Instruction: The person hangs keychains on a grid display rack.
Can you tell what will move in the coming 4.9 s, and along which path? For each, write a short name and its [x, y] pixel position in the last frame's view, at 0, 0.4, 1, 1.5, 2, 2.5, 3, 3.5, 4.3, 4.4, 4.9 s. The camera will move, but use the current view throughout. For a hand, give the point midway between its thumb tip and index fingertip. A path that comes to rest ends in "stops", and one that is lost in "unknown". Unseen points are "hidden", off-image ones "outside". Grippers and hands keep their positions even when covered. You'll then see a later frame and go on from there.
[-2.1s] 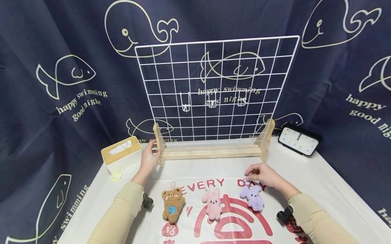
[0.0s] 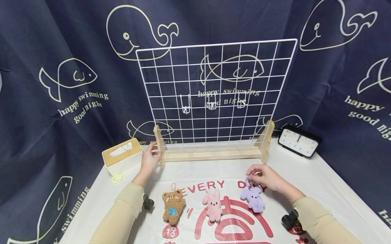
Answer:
purple plush bunny keychain: [254, 199] [254, 198] [253, 193] [249, 180] [244, 168] [245, 159] [246, 149] [245, 139] [243, 127] [242, 126] [240, 123]
right hand: [252, 178] [253, 177] [255, 170] [254, 160] [251, 151] [252, 142] [254, 132] [256, 119] [253, 102] [252, 101] [249, 99]

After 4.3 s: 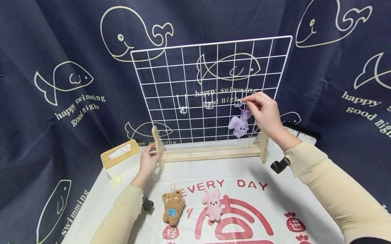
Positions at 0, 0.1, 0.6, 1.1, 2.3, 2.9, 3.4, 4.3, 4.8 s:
right hand: [250, 101] [249, 100] [246, 97] [245, 98] [245, 98] [250, 101] [248, 114] [220, 168] [210, 183]

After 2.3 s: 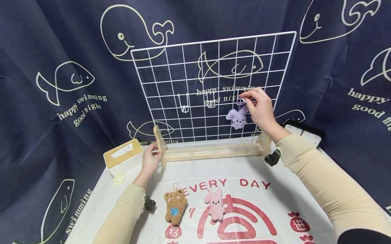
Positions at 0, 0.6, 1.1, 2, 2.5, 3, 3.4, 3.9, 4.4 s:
right hand: [248, 96] [252, 100] [251, 113] [222, 167] [213, 183] [212, 184] [212, 182] stops

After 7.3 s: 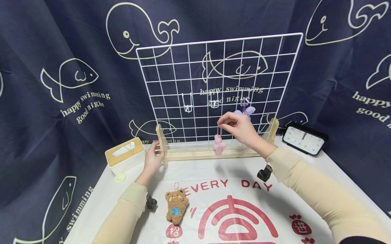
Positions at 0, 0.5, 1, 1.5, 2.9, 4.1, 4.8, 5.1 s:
pink plush bunny keychain: [219, 145] [216, 135] [216, 127] stops
right hand: [223, 125] [221, 114] [219, 103] [220, 102] [220, 100] [184, 160] [180, 181] [179, 184]

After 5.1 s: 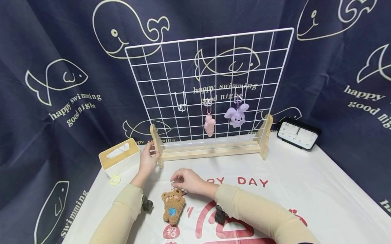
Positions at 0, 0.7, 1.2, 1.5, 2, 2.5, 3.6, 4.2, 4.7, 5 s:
brown teddy bear keychain: [173, 206] [174, 206] [174, 207] [174, 206] [174, 206] [177, 203] [182, 174] [182, 158] [182, 148] [181, 144]
right hand: [175, 184] [176, 185] [176, 185] [177, 183] [174, 181] [174, 177] [178, 159] [179, 140] [179, 128] [179, 122]

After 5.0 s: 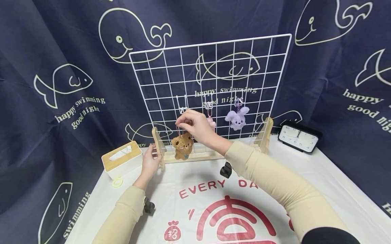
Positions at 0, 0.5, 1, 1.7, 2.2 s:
brown teddy bear keychain: [183, 146] [184, 136] [184, 133] stops
right hand: [180, 124] [181, 114] [182, 110] [185, 109] [185, 108]

